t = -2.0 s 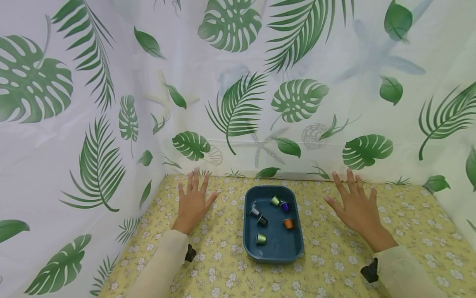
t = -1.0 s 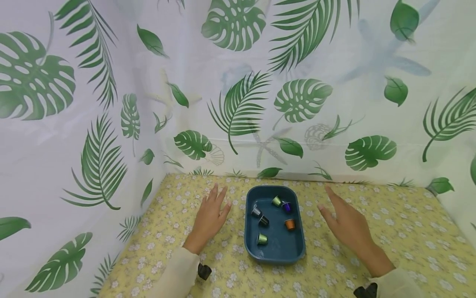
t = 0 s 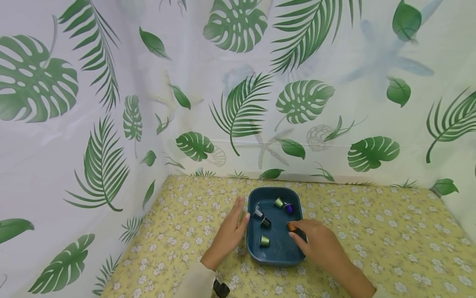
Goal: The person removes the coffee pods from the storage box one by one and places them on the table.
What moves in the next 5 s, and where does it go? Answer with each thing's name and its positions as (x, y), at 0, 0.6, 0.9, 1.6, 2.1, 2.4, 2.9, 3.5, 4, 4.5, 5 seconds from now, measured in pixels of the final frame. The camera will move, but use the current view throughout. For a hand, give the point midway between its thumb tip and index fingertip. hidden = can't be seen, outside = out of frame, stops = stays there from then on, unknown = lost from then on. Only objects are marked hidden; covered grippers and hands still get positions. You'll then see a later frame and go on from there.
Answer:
light green coffee pod: (265, 241) (265, 241) (265, 241) (263, 240) (262, 240) (262, 241) (260, 243) (260, 243) (261, 243) (268, 240) (276, 239)
right hand: (291, 224) (277, 234) (271, 237) (267, 237) (265, 235) (263, 236) (260, 238) (259, 240) (261, 237) (270, 233) (278, 230)

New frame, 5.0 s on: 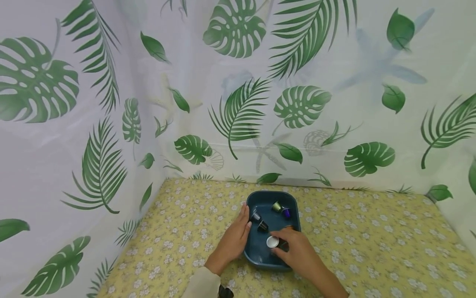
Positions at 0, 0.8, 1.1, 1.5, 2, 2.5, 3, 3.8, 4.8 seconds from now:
light green coffee pod: (273, 243) (287, 232) (292, 230) (301, 228) (311, 224) (315, 223) stops
right hand: (275, 234) (288, 226) (293, 223) (302, 221) (310, 218) (315, 216) (315, 215) (317, 214) (314, 217)

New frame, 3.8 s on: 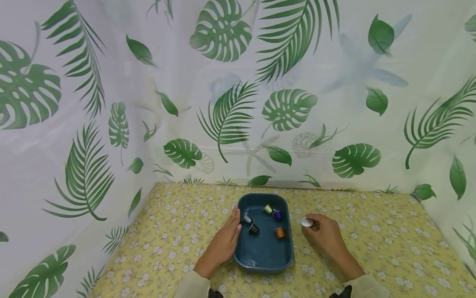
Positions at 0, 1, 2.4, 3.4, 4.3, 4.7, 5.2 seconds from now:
right hand: (307, 215) (304, 218) (309, 219) (307, 217) (281, 216) (273, 216) (266, 216)

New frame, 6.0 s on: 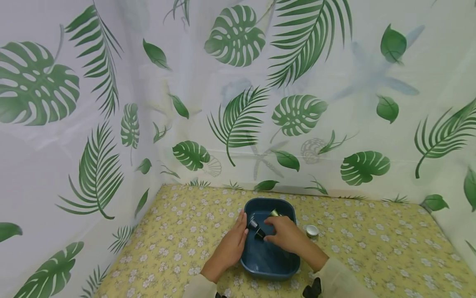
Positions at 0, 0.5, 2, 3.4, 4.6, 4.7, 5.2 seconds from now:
right hand: (269, 225) (267, 225) (261, 231) (260, 240) (263, 237) (263, 236) (267, 231)

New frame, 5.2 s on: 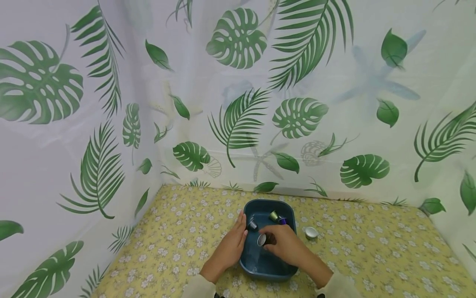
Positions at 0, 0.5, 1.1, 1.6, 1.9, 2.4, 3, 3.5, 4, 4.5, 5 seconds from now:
black coffee pod: (263, 240) (269, 238) (279, 239) (290, 239) (295, 239) (308, 240) (321, 240) (325, 239) stops
right hand: (266, 233) (272, 232) (282, 232) (292, 232) (297, 232) (308, 232) (318, 231) (322, 230) stops

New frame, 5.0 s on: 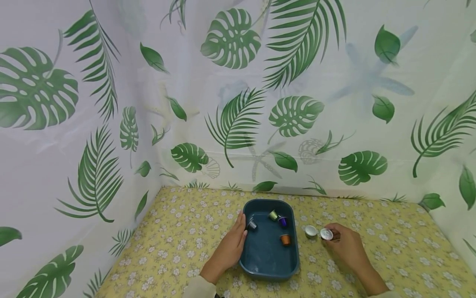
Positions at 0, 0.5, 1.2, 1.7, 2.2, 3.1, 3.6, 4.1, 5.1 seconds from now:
right hand: (323, 229) (323, 230) (323, 228) (322, 228) (330, 231) (334, 233) (322, 228) (306, 230) (279, 237)

